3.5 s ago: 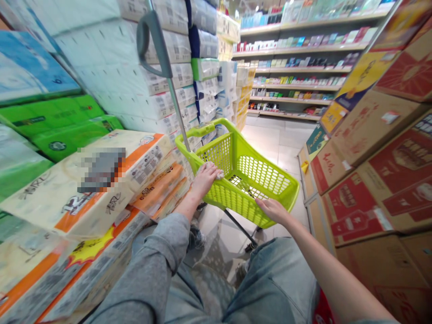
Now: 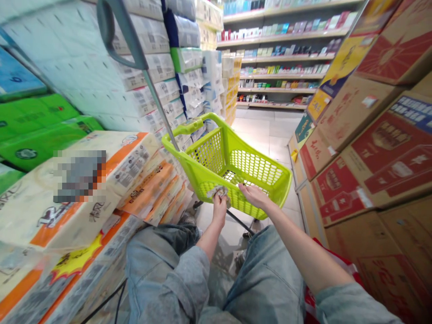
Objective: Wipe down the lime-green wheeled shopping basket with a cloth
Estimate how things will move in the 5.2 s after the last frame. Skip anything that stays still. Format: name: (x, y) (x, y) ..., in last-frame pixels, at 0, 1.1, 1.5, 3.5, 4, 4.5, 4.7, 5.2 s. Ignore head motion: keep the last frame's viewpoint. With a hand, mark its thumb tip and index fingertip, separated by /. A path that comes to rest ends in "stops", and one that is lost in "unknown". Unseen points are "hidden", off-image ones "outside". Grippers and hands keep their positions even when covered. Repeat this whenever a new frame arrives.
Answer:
white patterned cloth: hidden (221, 193) (225, 195) hidden (213, 189) (217, 197) (213, 187) (215, 196)

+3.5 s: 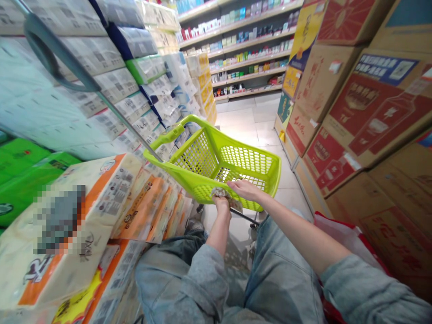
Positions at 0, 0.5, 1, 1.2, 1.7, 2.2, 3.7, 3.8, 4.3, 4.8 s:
lime-green wheeled shopping basket: (216, 167) (216, 168) (217, 167) (217, 168) (215, 166) (216, 167) (222, 167) (223, 168) (228, 168) (232, 169)
white patterned cloth: hidden (208, 192) (214, 199) (207, 190) (211, 198) (206, 173) (201, 173) (205, 174) (213, 176) (165, 176)
right hand: (228, 182)/(232, 193) (229, 183)/(234, 193) (231, 182)/(236, 192) (230, 183)/(235, 193) (230, 183)/(234, 192) (230, 182)/(233, 190) (249, 179)/(254, 179) (247, 180)/(255, 179) (237, 171)/(245, 180) (239, 172)/(247, 180)

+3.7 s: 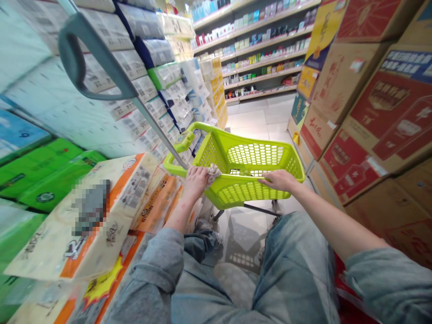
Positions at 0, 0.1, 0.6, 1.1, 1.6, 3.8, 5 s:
lime-green wheeled shopping basket: (233, 167) (234, 168) (239, 169) (242, 170) stops
white patterned cloth: (212, 173) (216, 174) (224, 176) (180, 175) (193, 180) (207, 193) hidden
left hand: (210, 175)/(209, 173) (214, 176)/(212, 174) (222, 180)/(224, 175) (178, 177)/(179, 169) (193, 177)/(192, 174) (208, 190)/(207, 190) unknown
right hand: (260, 181)/(265, 181) (257, 181)/(266, 181) (248, 172)/(255, 182) (250, 173)/(258, 182) (253, 173)/(260, 182) (231, 179)/(239, 188) (231, 180)/(239, 188)

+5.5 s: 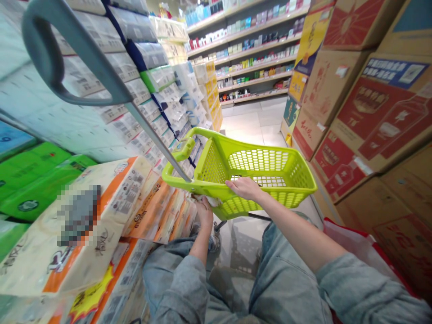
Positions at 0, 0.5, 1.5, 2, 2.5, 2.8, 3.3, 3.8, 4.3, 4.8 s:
lime-green wheeled shopping basket: (236, 175) (237, 175) (238, 175) (240, 176) (241, 176) (243, 177) (244, 177) (243, 178) stops
white patterned cloth: (205, 200) (200, 194) (188, 181) (194, 179) (196, 176) (193, 177) (184, 165) (171, 145) (171, 146) (194, 182)
right hand: (226, 183)/(234, 191) (227, 183)/(234, 190) (226, 183)/(234, 191) (230, 183)/(238, 190) (213, 183)/(223, 189) (211, 180)/(221, 190) (210, 180)/(220, 191) (211, 181)/(221, 192) (213, 183)/(224, 194) (214, 186)/(226, 196)

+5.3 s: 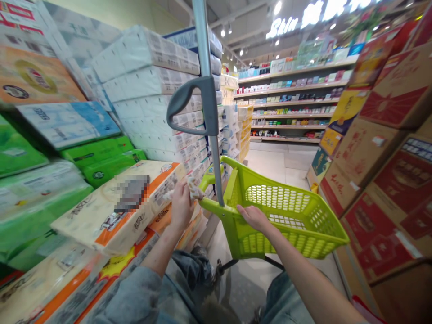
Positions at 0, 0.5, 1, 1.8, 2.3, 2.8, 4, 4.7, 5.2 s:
lime-green wheeled shopping basket: (266, 210) (266, 210) (265, 210) (265, 209) (261, 206) (256, 199) (250, 198) stops
white patterned cloth: (191, 187) (202, 197) (207, 201) hidden hidden hidden (200, 198) (203, 198) (213, 225)
left hand: (197, 196)/(199, 186) (217, 211)/(219, 200) (209, 215)/(213, 206) (218, 198)/(210, 205) (224, 206)/(220, 210) (234, 202)/(227, 206) (194, 202)/(201, 199) (208, 207)/(213, 204) (227, 204)/(219, 213)
right hand: (238, 206)/(244, 221) (238, 208)/(244, 223) (238, 209)/(244, 224) (238, 209)/(245, 224) (244, 209)/(253, 222) (245, 202)/(240, 208) (234, 204)/(230, 209) (235, 205)/(230, 208) (236, 205)/(233, 213)

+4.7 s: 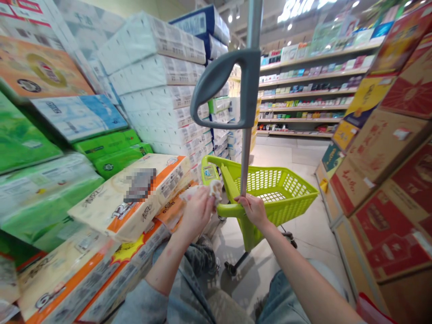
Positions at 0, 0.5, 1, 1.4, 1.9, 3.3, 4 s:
white patterned cloth: (209, 191) (219, 217) (228, 206) (215, 202) (229, 212) (232, 207) (235, 217)
left hand: (213, 200)/(219, 197) (233, 198)/(224, 206) (225, 208)/(230, 206) (211, 188)/(214, 185) (223, 202)/(227, 192) (229, 200)/(233, 199) (237, 199)/(231, 205)
right hand: (240, 198)/(235, 202) (241, 199)/(238, 206) (244, 199)/(240, 206) (243, 198)/(239, 205) (249, 199)/(243, 206) (239, 198)/(246, 208) (239, 198)/(246, 208)

